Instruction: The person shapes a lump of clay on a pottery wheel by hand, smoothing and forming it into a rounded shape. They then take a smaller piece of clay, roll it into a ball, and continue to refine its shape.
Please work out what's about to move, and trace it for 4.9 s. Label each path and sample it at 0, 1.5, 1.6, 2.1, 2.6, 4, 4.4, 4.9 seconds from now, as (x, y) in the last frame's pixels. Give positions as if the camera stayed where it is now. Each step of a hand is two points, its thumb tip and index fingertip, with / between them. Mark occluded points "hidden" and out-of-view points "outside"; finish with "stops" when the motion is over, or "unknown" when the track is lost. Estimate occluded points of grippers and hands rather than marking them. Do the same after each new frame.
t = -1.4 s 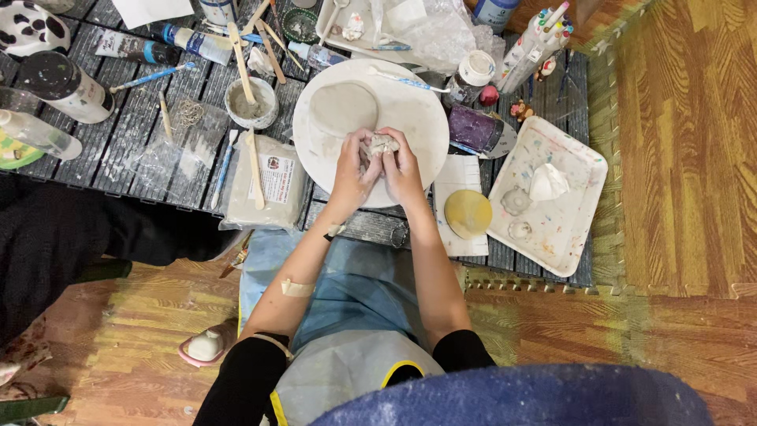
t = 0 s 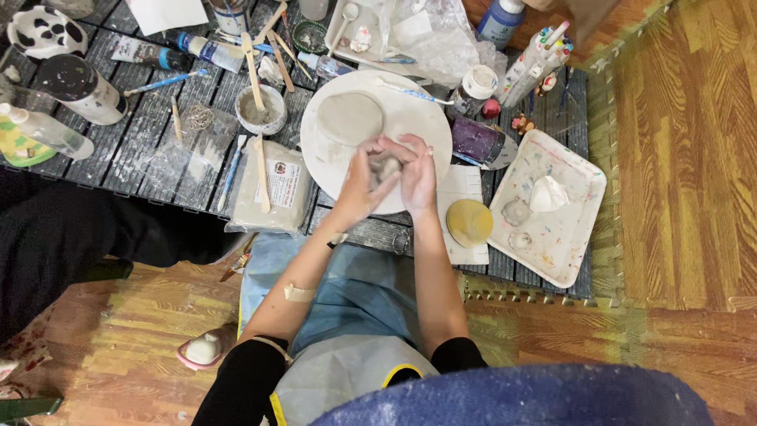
small grey clay lump: (387, 168) (407, 162) (392, 138) (379, 140) (375, 160) (397, 155) (394, 147) (392, 141)
left hand: (398, 178)/(384, 148) (395, 154)/(396, 141) (395, 151)/(389, 130) (358, 134)/(378, 126) (359, 137)/(377, 158) (391, 155)/(393, 142) (388, 150)/(396, 155) (372, 142)/(387, 159)
right hand: (430, 150)/(407, 138) (433, 145)/(418, 156) (430, 149)/(413, 136) (399, 151)/(398, 140) (397, 154)/(395, 146) (415, 145)/(397, 151) (417, 147)/(397, 139) (398, 149)/(391, 138)

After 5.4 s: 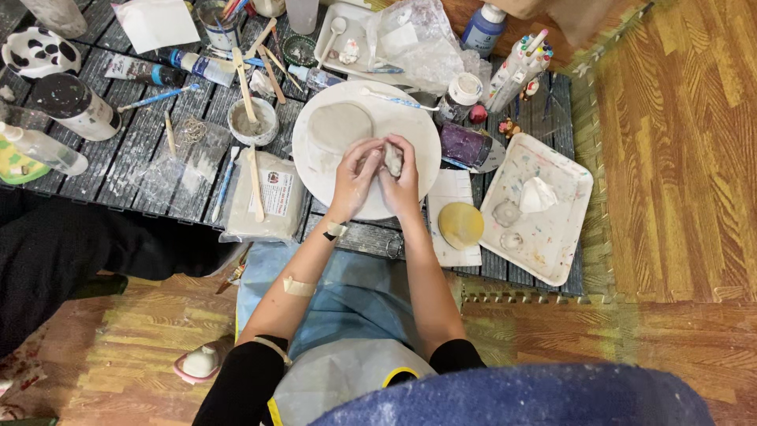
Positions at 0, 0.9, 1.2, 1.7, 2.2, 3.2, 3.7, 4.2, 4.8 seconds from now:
small grey clay lump: (393, 159) (400, 151) (389, 152) (397, 158) (400, 161) (383, 161) (360, 167) (372, 163) (371, 169)
left hand: (378, 157)/(380, 143) (383, 165)/(372, 138) (381, 165)/(378, 144) (383, 170)/(388, 150) (372, 172)/(381, 156) (394, 176)/(385, 142) (347, 149)/(369, 155) (361, 152)/(367, 145) (386, 180)/(363, 130)
right hand: (381, 167)/(393, 137) (393, 160)/(413, 133) (381, 161)/(392, 133) (379, 164)/(402, 141) (408, 151)/(400, 145) (437, 164)/(428, 128) (437, 158)/(425, 133) (385, 157)/(382, 147) (376, 165)/(378, 152)

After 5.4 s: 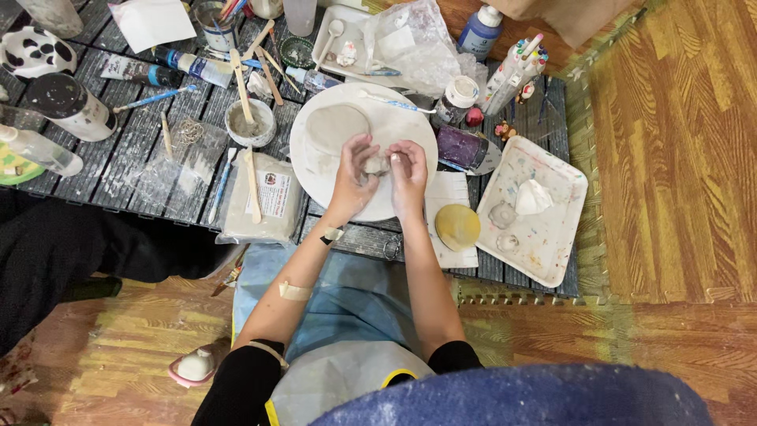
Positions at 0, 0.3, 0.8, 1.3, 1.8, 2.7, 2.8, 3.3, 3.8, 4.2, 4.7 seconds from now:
small grey clay lump: (375, 164) (385, 168) (386, 150) (384, 164) (382, 179) (357, 208) (363, 210) (367, 206) (389, 206) (424, 207) (418, 186)
round white pottery wheel: (363, 151) (363, 151) (363, 151) (363, 151) (360, 147) (363, 145) (363, 145) (363, 145) (363, 145) (360, 149) (365, 177)
left hand: (380, 178)/(366, 136) (391, 184)/(375, 140) (378, 215)/(371, 188) (351, 210)/(338, 186) (358, 224)/(350, 198) (357, 224)/(347, 202) (361, 225)/(352, 203) (364, 222)/(354, 196) (375, 232)/(373, 210) (363, 222)/(375, 201) (346, 251)/(357, 235)
right hand: (393, 155)/(400, 142) (422, 157)/(414, 150) (384, 137)/(379, 150) (361, 130)/(360, 150) (366, 175)/(375, 172) (366, 207)/(355, 184) (360, 211)/(353, 187) (358, 220)/(361, 194) (411, 181)/(397, 193) (451, 178)/(439, 195) (417, 178)/(418, 162)

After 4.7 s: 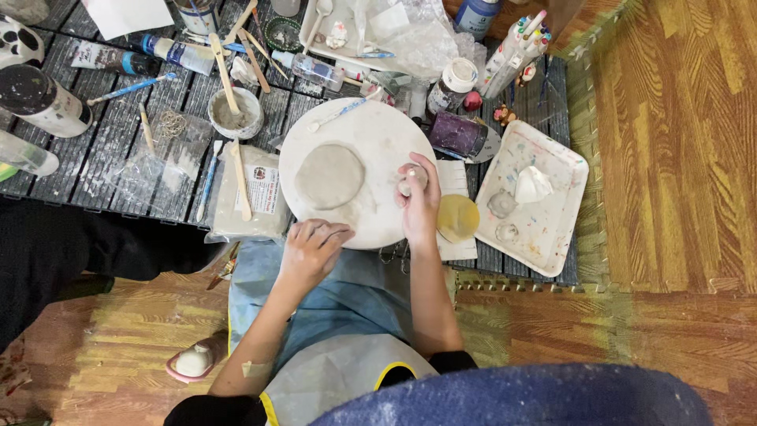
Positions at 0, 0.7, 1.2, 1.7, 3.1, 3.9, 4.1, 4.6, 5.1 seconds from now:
small grey clay lump: (413, 181) (419, 175) (414, 184) (390, 186) (378, 180) (400, 175) (392, 171) (365, 164) (387, 176)
left hand: (340, 250)/(350, 233) (370, 221)/(371, 202) (396, 196)/(391, 168) (379, 194)/(385, 159) (371, 184)/(370, 170) (384, 193)/(389, 179) (376, 184)/(381, 173) (379, 183)/(355, 147) (384, 187)/(373, 154)
right hand: (411, 173)/(413, 156) (442, 170)/(428, 162) (414, 172)/(408, 169) (397, 170)/(386, 167) (388, 179)/(383, 164) (414, 172)/(392, 167) (395, 175)/(388, 158) (393, 171)/(383, 158) (388, 185)/(395, 163)

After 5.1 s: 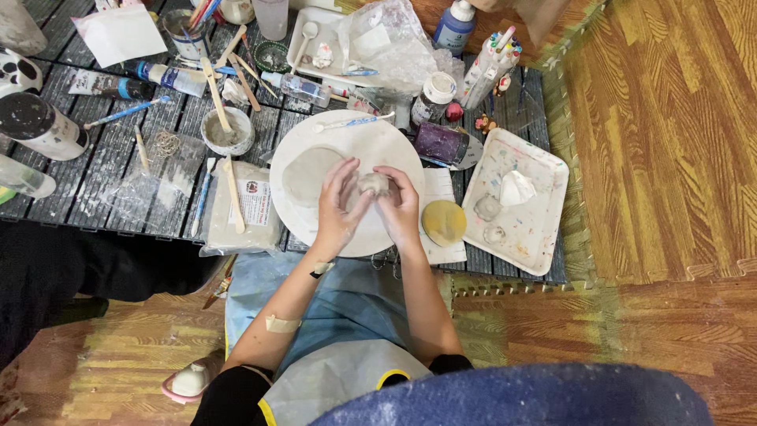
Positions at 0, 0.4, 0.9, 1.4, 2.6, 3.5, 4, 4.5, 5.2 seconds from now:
small grey clay lump: (374, 185) (366, 183) (364, 180) (362, 180) (369, 177) (366, 186) (393, 190) (399, 204) (399, 194)
left hand: (372, 195)/(359, 164) (365, 194)/(356, 173) (366, 192)/(360, 167) (361, 192)/(356, 171) (361, 194)/(355, 175) (362, 198)/(362, 178) (379, 212)/(374, 188) (370, 203)/(370, 192) (364, 202)/(363, 184)
right hand: (376, 194)/(381, 172) (363, 195)/(376, 180) (367, 195)/(379, 171) (369, 186)/(366, 171) (371, 182)/(372, 179) (387, 184)/(380, 184) (411, 178)/(402, 174) (423, 172)/(403, 180) (418, 164)/(411, 174)

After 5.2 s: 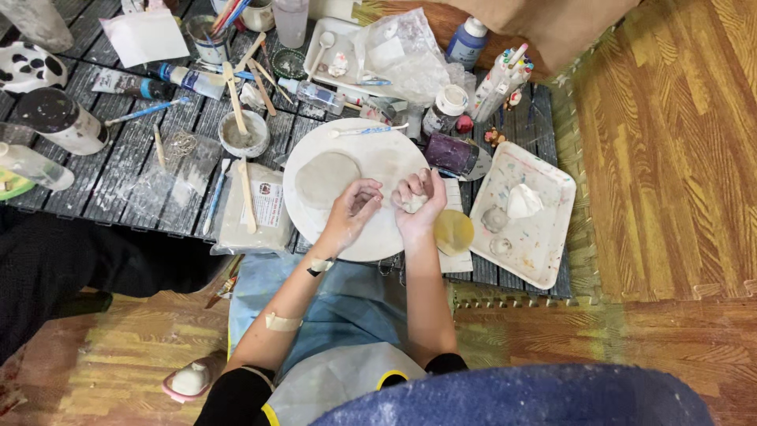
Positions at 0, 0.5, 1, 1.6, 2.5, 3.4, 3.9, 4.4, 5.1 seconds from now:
small grey clay lump: (413, 199) (389, 169) (386, 174) (411, 186) (421, 189) (420, 178) (421, 178) (415, 181) (409, 177)
left hand: (378, 204)/(379, 188) (381, 203)/(381, 187) (358, 192)/(363, 190) (368, 194)/(370, 188) (366, 194)/(370, 189) (366, 192)/(369, 189) (366, 193)/(370, 189) (367, 193)/(371, 190) (368, 196)/(374, 195)
right hand: (433, 171)/(425, 181) (399, 182)/(409, 167) (376, 184)/(389, 158) (418, 172)/(414, 167) (423, 175)/(428, 166) (419, 173)/(426, 166) (407, 180)/(421, 166) (404, 178)/(413, 163) (405, 172)/(413, 166)

